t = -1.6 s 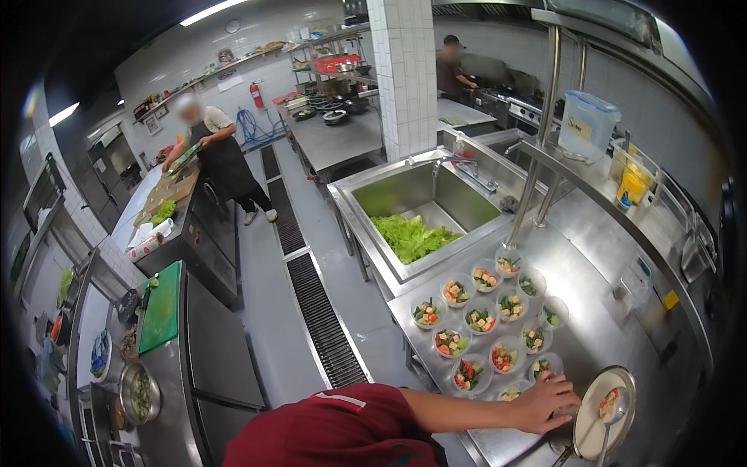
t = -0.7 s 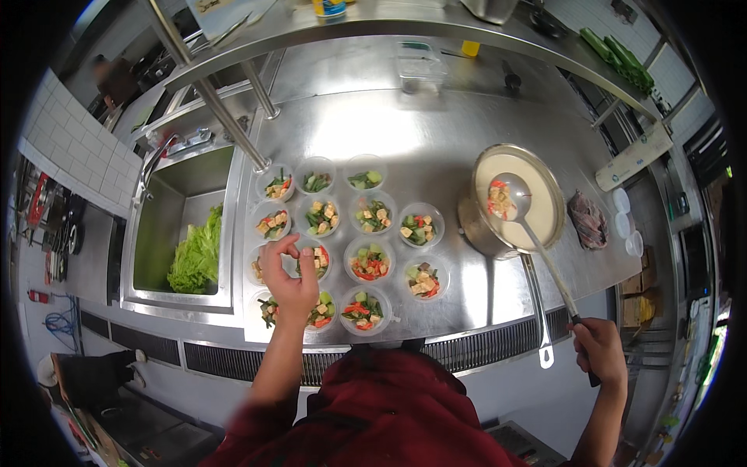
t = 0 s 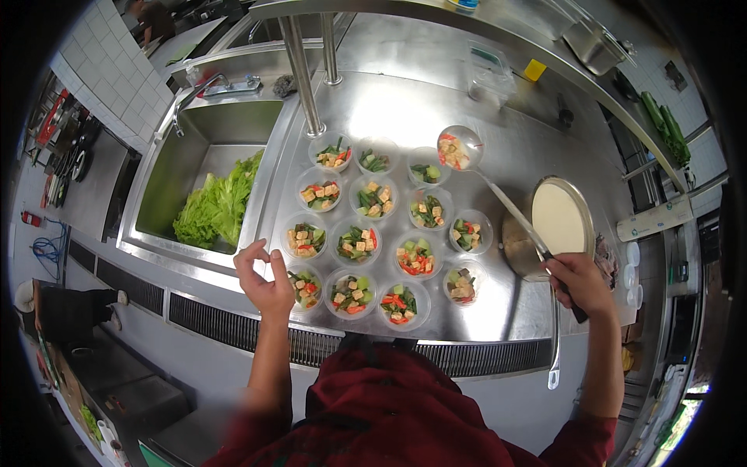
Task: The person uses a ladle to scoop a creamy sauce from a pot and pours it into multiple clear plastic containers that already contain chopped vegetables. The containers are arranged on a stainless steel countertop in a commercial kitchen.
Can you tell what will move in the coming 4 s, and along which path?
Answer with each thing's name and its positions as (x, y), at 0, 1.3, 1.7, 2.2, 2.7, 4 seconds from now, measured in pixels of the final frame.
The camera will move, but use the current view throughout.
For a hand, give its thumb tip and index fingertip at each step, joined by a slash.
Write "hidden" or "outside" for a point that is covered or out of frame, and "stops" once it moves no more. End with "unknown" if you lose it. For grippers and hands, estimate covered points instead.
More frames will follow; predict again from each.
long metal ladle with black grip: (504, 201) (472, 187) (429, 181) (570, 223) (575, 263) (586, 279)
left hand: (274, 253)/(263, 242) (253, 248)/(243, 240) (248, 253)/(238, 245) (262, 244)/(251, 234) (316, 223)/(306, 209) (364, 249)/(362, 236)
right hand: (549, 264)/(549, 280) (510, 261)/(514, 259) (480, 249)/(484, 233) (592, 320)/(588, 315) (591, 327)/(598, 316) (610, 319)/(604, 327)

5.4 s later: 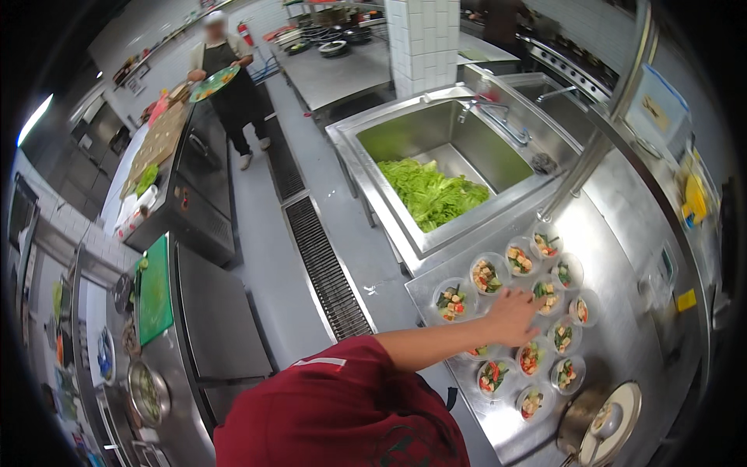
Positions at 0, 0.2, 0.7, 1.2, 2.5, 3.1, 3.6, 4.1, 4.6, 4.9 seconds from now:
long metal ladle with black grip: (596, 446) (596, 438) (596, 439) (589, 463) (587, 321) (600, 327) (619, 457) (599, 457) (592, 465) outside
left hand: (534, 331)/(542, 297) (553, 326)/(560, 288) (556, 347)/(566, 324) (500, 290)/(508, 274) (353, 302)/(348, 303) (367, 296)/(362, 300) (370, 317)/(365, 318) (362, 367)/(354, 361) (366, 358)/(360, 352) (376, 341)/(370, 336)
right hand: outside outside outside outside (590, 381)/(590, 385) (582, 394)/(580, 392) outside outside outside outside

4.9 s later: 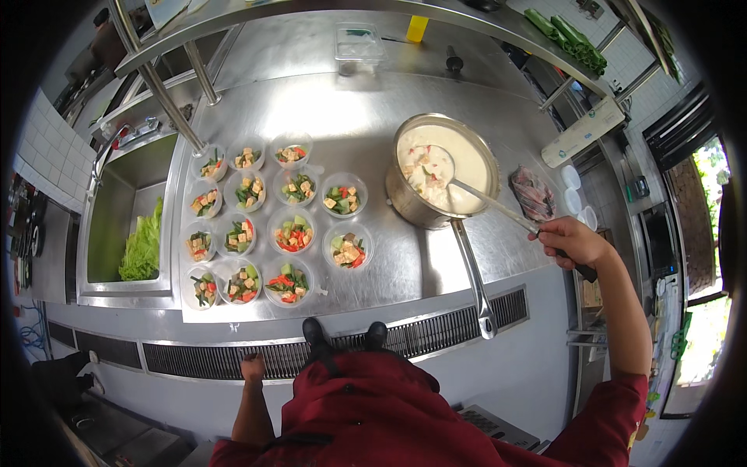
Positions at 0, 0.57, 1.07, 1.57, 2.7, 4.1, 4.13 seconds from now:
long metal ladle with black grip: (495, 204) (504, 200) (497, 205) (487, 220) (300, 187) (483, 194) (482, 195)
left hand: (260, 354)/(257, 356) (261, 346)/(259, 346) (263, 348)/(259, 349) (262, 346)/(258, 347) (252, 362)/(251, 366) (249, 345)/(249, 348) (249, 344)/(248, 347)
right hand: (540, 238)/(533, 243) (545, 242)/(549, 253) (544, 252)/(537, 255) (535, 273)/(534, 280) (363, 212)/(362, 219) (510, 251)/(518, 242) (508, 253)/(516, 244)

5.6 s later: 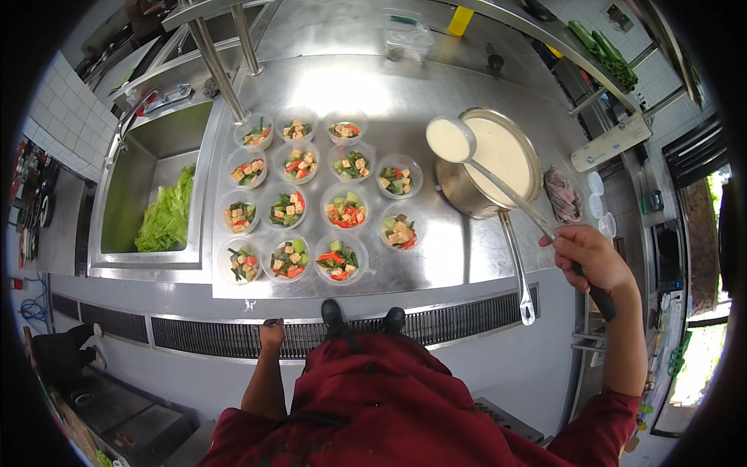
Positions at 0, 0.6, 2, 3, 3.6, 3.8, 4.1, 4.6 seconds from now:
long metal ladle with black grip: (505, 189) (460, 208) (524, 197) (499, 193) (459, 207) (460, 206) (461, 206) (530, 192)
right hand: (556, 242)/(545, 249) (491, 252)/(493, 263) (546, 240)/(543, 243) (545, 242)/(532, 246) (491, 260)/(487, 258) (489, 261)/(486, 258) (494, 260)/(486, 260) (562, 250)/(551, 249)

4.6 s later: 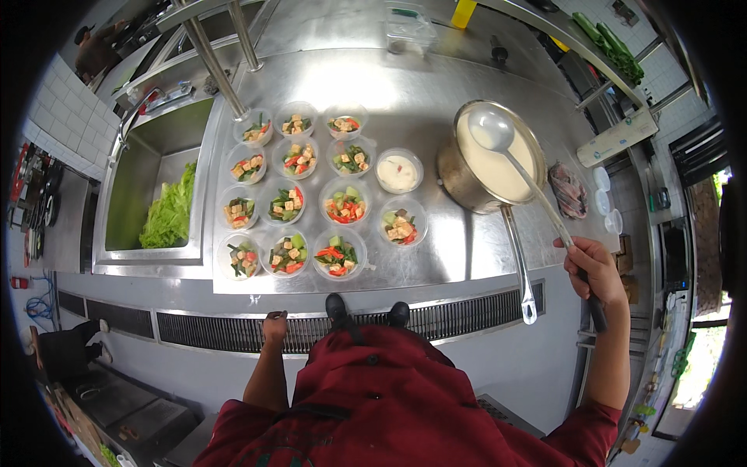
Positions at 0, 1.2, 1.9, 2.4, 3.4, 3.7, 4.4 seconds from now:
long metal ladle with black grip: (535, 188) (540, 206) (499, 247) (466, 266) (482, 248) (537, 208) (543, 209)
right hand: (567, 248)/(555, 247) (573, 248)/(560, 254) (543, 308)/(529, 306) (502, 324)/(492, 318) (520, 315)/(517, 300) (550, 274)/(549, 263) (564, 255)/(553, 256)

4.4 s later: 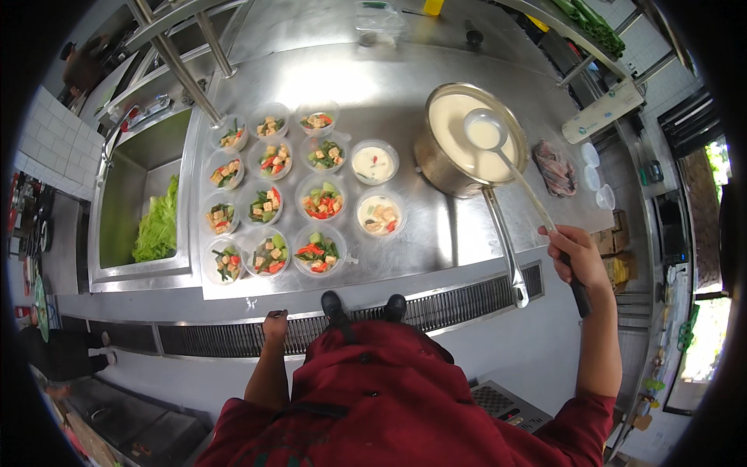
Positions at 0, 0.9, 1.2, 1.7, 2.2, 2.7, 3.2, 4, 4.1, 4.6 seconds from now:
long metal ladle with black grip: (525, 187) (444, 250) (447, 245) (517, 179) (507, 184) (518, 182) (529, 173) (429, 208) (413, 214) (395, 217)
right hand: (551, 233)/(541, 236) (481, 314)/(477, 303) (485, 311)/(479, 301) (540, 241)/(533, 236) (533, 227)/(526, 232) (552, 215)/(540, 223) (568, 214)/(554, 221) (485, 252)/(472, 255) (468, 256)/(457, 259) (442, 268)/(442, 265)

